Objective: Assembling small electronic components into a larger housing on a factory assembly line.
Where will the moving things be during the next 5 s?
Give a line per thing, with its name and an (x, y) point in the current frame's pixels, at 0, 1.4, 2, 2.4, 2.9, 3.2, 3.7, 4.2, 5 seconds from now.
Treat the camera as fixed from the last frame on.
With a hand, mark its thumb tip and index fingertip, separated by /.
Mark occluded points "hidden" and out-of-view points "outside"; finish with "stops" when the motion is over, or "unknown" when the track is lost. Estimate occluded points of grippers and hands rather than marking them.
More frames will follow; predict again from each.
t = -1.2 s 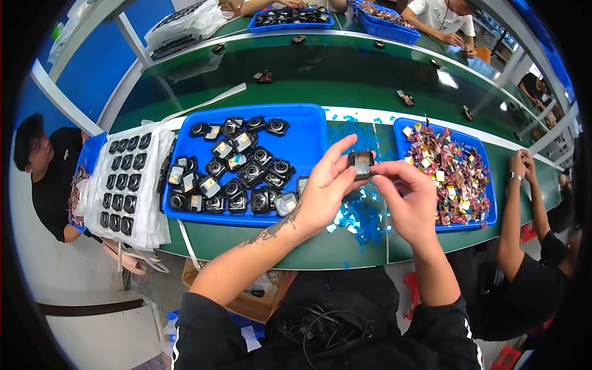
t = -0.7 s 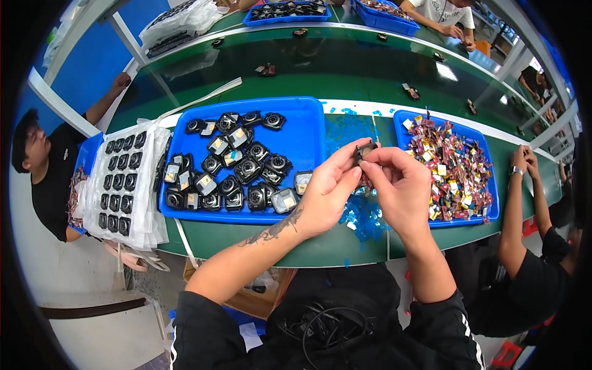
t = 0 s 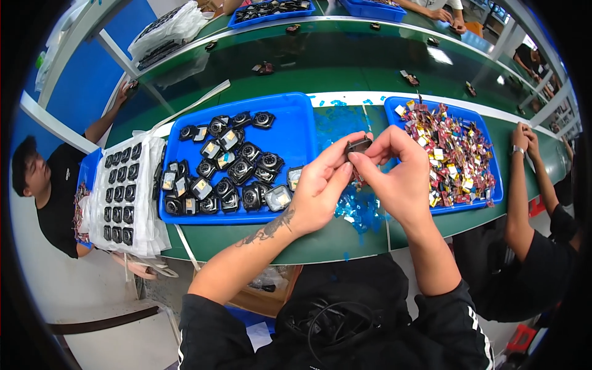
black square camera housing: (359, 146) (366, 165) (375, 159) (369, 160) (338, 126) (346, 81) (363, 78) stops
red circuit board with ribbon cable: (357, 176) (367, 183) (368, 174) (365, 176) (349, 140) hidden hidden hidden hidden
black square camera housing: (270, 161) (270, 161) (270, 161) (270, 161) (276, 160) (279, 160) (310, 143) (345, 177) (336, 150)
left hand: (351, 167)/(360, 134) (359, 182)/(367, 175) (361, 179)/(372, 152) (360, 176)/(362, 144) (293, 149)/(301, 123) (274, 169)/(277, 153) (301, 122)/(305, 124) (344, 169)/(348, 166) (360, 169)/(366, 155)
right hand: (356, 157)/(375, 156) (380, 179)/(382, 172) (371, 173)/(385, 161) (369, 172)/(383, 156) (354, 135)/(355, 115) (345, 85)/(355, 76) (321, 146)/(321, 137) (408, 142)/(411, 132) (425, 142)/(421, 138)

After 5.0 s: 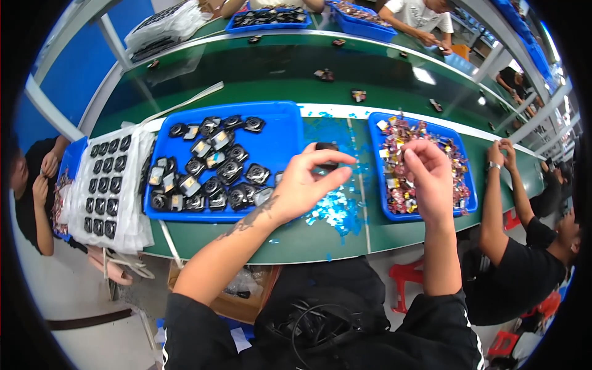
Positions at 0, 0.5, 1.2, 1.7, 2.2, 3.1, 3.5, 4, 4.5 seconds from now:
black square camera housing: (326, 155) (330, 164) (332, 164) (320, 157) (308, 148) (338, 158) (346, 158) (348, 163) (348, 156)
red circuit board with ribbon cable: (404, 157) (355, 179) (345, 232) (345, 232) (343, 216) (370, 181) (349, 183) (347, 188) (346, 181)
left hand: (346, 175)/(351, 163) (350, 185)/(346, 181) (346, 188)/(343, 181) (340, 168)/(340, 169) (330, 155)/(331, 154) (337, 168)/(344, 142) (341, 174)/(348, 146) (343, 181)/(353, 154) (340, 170)/(352, 155)
right hand: (406, 153)/(403, 149) (356, 170)/(358, 165) (357, 173)/(361, 171) (369, 172)/(368, 164) (356, 214)/(363, 210) (375, 171)/(377, 160) (354, 172)/(356, 169) (352, 175)/(358, 173) (357, 189)/(360, 181)

